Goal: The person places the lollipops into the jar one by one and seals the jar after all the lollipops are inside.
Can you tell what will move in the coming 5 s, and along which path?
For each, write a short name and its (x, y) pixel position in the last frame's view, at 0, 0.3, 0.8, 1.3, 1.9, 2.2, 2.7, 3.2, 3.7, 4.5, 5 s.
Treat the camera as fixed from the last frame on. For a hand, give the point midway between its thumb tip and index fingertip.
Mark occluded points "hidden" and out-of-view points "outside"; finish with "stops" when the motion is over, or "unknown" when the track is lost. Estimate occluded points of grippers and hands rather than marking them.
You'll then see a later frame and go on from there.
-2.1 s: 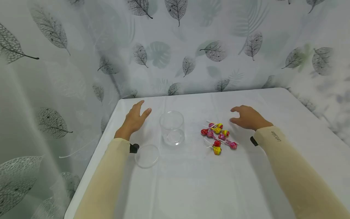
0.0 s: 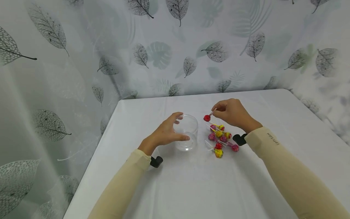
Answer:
red lollipop: (207, 118) (193, 117) (187, 132) (186, 140) stops
yellow lollipop: (219, 153) (219, 153) (219, 153) (219, 153) (219, 153) (219, 153) (218, 153) (206, 142) (204, 117) (191, 130) (194, 140)
right hand: (214, 113) (202, 111) (189, 127) (189, 131) (210, 129) (211, 143) (211, 143) (212, 134) (213, 112) (194, 124) (194, 120)

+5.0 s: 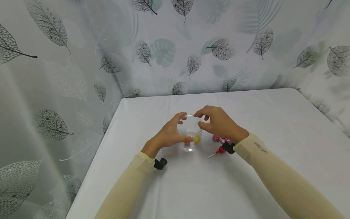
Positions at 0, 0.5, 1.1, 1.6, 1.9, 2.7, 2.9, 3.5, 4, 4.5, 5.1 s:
yellow lollipop: (224, 135) (224, 135) (222, 133) (220, 132) (211, 120) (192, 128) (191, 129) (191, 132) stops
right hand: (199, 120) (221, 127) (219, 134) (220, 128) (215, 117) (196, 124) (195, 126) (194, 123) (210, 116) (226, 126) (228, 131)

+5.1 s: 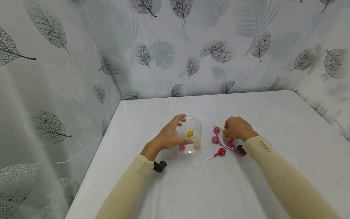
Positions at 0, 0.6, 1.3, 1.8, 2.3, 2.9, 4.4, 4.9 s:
yellow lollipop: (222, 129) (226, 132) (219, 125) (206, 114) (194, 126) (196, 135) (191, 138) (191, 138)
yellow lollipop: (230, 139) (230, 139) (230, 139) (230, 139) hidden hidden (234, 141) (238, 142)
right hand: (227, 133) (229, 134) (222, 124) (210, 113) (198, 124) (197, 127) (231, 139) (234, 139)

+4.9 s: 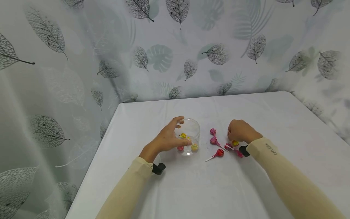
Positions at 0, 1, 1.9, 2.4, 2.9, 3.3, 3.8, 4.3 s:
yellow lollipop: (235, 143) (225, 133) (198, 116) (191, 129) (190, 147) stops
right hand: (232, 139) (227, 131) (205, 114) (195, 126) (195, 125) (207, 124) (223, 141) (229, 147)

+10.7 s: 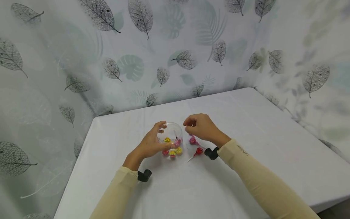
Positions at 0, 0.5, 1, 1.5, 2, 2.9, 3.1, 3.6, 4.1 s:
pink lollipop: (192, 141) (192, 141) (192, 141) (193, 143) (193, 138) (175, 134) (176, 141) stops
right hand: (186, 128) (196, 135) (203, 147) (203, 146) (200, 135) (179, 129) (182, 126) (197, 138) (198, 138)

